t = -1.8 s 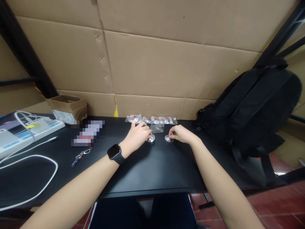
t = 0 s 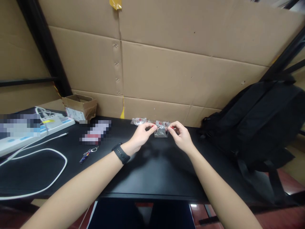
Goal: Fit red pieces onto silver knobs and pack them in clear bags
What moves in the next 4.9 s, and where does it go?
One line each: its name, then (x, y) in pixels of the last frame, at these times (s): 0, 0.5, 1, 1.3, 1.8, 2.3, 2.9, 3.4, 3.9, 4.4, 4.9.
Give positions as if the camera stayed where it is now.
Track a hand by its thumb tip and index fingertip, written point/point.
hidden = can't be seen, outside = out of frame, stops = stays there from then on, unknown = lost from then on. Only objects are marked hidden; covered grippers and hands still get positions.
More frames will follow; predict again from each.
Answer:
silver knob: (158, 128) (158, 129) (159, 131) (171, 128) (177, 133) (173, 138) (167, 139) (160, 138) (161, 138) hidden hidden
silver knob: (166, 129) (160, 129) (160, 131) (173, 128) (178, 133) (174, 138) (168, 139) (161, 138) (161, 138) hidden hidden
small clear plastic bag: (161, 134) (161, 134) (161, 134) (161, 134) (165, 138) (162, 137) (161, 136) (159, 136) (160, 136) (161, 137) (157, 137)
left hand: (158, 126)/(158, 129) (159, 127)/(160, 129) (159, 132)/(159, 133) (157, 136)/(155, 125) (164, 149)/(167, 144) (164, 150)/(167, 146) (163, 150)/(168, 145) (163, 150)/(166, 145) (163, 152)/(167, 147) (154, 138)/(161, 136) (153, 139)/(152, 139)
right hand: (169, 128)/(169, 130) (162, 130)/(162, 131) (161, 134)/(160, 127) (167, 130)/(167, 123) (172, 139)/(172, 132) (170, 145)/(171, 140) (169, 143)/(168, 141) (163, 139)/(165, 139) (164, 136)/(167, 136) (167, 136)/(165, 134) (161, 138)/(161, 139)

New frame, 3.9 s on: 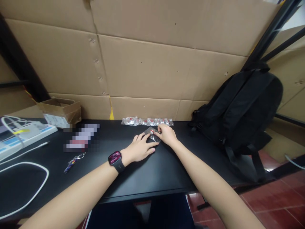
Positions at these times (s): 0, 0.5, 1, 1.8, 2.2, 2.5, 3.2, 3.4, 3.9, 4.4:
small clear plastic bag: (151, 134) (152, 134) (148, 134) (149, 132) (149, 135) (150, 125) (152, 133) (151, 134) stops
left hand: (155, 149)/(159, 143) (145, 136)/(152, 134) (144, 137)/(144, 137) (143, 129)/(144, 121) (143, 127)/(144, 119) (145, 127)/(144, 120) (148, 137)/(149, 128) (146, 137)/(149, 131) (151, 141)/(149, 136) (145, 135)/(146, 135)
right hand: (156, 133)/(158, 132) (158, 133)/(156, 130) (153, 135)/(153, 136) (154, 130)/(155, 132) (155, 128)/(156, 131) (155, 127)/(155, 128) (157, 134)/(158, 137) (156, 133)/(157, 136) (157, 138)/(150, 133) (155, 139)/(151, 133)

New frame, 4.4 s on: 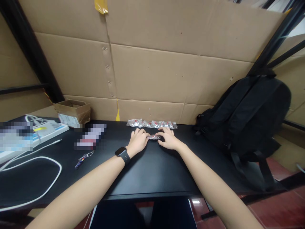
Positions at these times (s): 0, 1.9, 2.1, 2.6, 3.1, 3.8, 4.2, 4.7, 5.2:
small clear plastic bag: (153, 136) (148, 129) (148, 129) (148, 129) (148, 129) (147, 134) (148, 135) (150, 137) (147, 141)
right hand: (159, 141)/(155, 136) (162, 142)/(165, 130) (159, 143)/(163, 132) unknown

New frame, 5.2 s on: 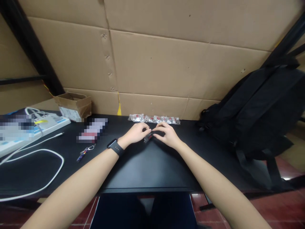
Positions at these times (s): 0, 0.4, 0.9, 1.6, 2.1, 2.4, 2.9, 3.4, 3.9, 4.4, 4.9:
silver knob: hidden hidden hidden hidden hidden (152, 136) (158, 134) (155, 137) (155, 140) stops
silver knob: hidden hidden hidden hidden hidden (153, 135) (160, 133) (157, 136) (162, 129) (157, 129) (160, 132)
small clear plastic bag: (149, 136) (150, 137) (152, 139) (145, 137) (145, 137) (138, 132) (133, 128) (125, 127) stops
red plastic piece: hidden hidden hidden hidden hidden hidden (162, 136) (158, 141) stops
left hand: (151, 130)/(150, 133) (150, 130)/(149, 133) (148, 135)/(149, 132) (144, 144)/(149, 135) (145, 143)/(148, 134) (139, 139)/(136, 128) (139, 124)/(138, 121) (152, 136)/(152, 138) (151, 140)/(154, 138) (156, 131)/(158, 129) (151, 130)/(150, 132)
right hand: (154, 135)/(152, 132) (155, 135)/(154, 135) (158, 138)/(158, 139) (152, 140)/(147, 136) (151, 138)/(147, 138) (157, 134)/(154, 134) (163, 132)/(163, 132) (159, 136)/(159, 136) (164, 128)/(164, 128) (160, 130)/(159, 130) (163, 132)/(162, 130)

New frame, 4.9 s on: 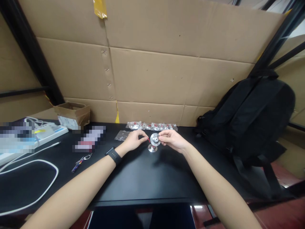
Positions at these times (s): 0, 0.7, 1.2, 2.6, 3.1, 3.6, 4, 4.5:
silver knob: (152, 148) (153, 149) (152, 146) (156, 138) (172, 137) (173, 139) (174, 140) (176, 139)
silver knob: (155, 139) (174, 139) (175, 140) hidden hidden hidden hidden hidden
red plastic piece: (152, 148) (153, 146) (154, 142) (149, 136) (144, 139) stops
left hand: (148, 138)/(147, 139) (155, 147)/(154, 148) (154, 143)/(155, 145) (149, 138)/(151, 137) (144, 138)/(146, 139) (142, 141)/(146, 139) (131, 140)/(138, 135) (136, 133)/(137, 129)
right hand: (159, 139)/(158, 138) (171, 138)/(170, 136) (153, 152)/(151, 144) (154, 144)/(151, 134) (172, 142)/(171, 134) (175, 145)/(172, 138) (175, 144)/(172, 139) (176, 144)/(172, 136)

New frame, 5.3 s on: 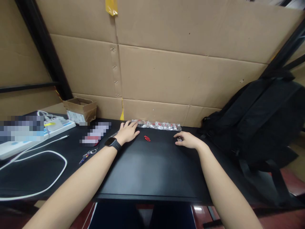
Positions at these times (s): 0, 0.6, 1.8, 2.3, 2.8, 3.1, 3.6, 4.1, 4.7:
small clear plastic bag: (144, 124) (157, 128) (157, 132) (158, 136) (157, 138) (158, 138) (162, 131) (165, 132) (160, 126)
silver knobs with red pieces: hidden (157, 128) (157, 131) (158, 136) (158, 138) (159, 137) (162, 131) (156, 141) (155, 141)
left hand: (139, 131)/(140, 124) (144, 132)/(157, 126) (153, 131)/(154, 126) (156, 133)/(158, 130) (156, 136)/(156, 135) (156, 137)/(155, 137) (157, 137)/(156, 141) (154, 144)/(157, 142) (155, 129)/(151, 124)
right hand: (177, 144)/(174, 138) (157, 139)/(158, 125) (161, 134)/(159, 132) (159, 138)/(159, 133) (160, 137)/(158, 135) (161, 133)/(160, 137) (168, 126)/(167, 128) (171, 124)/(170, 127) (166, 130)/(172, 129)

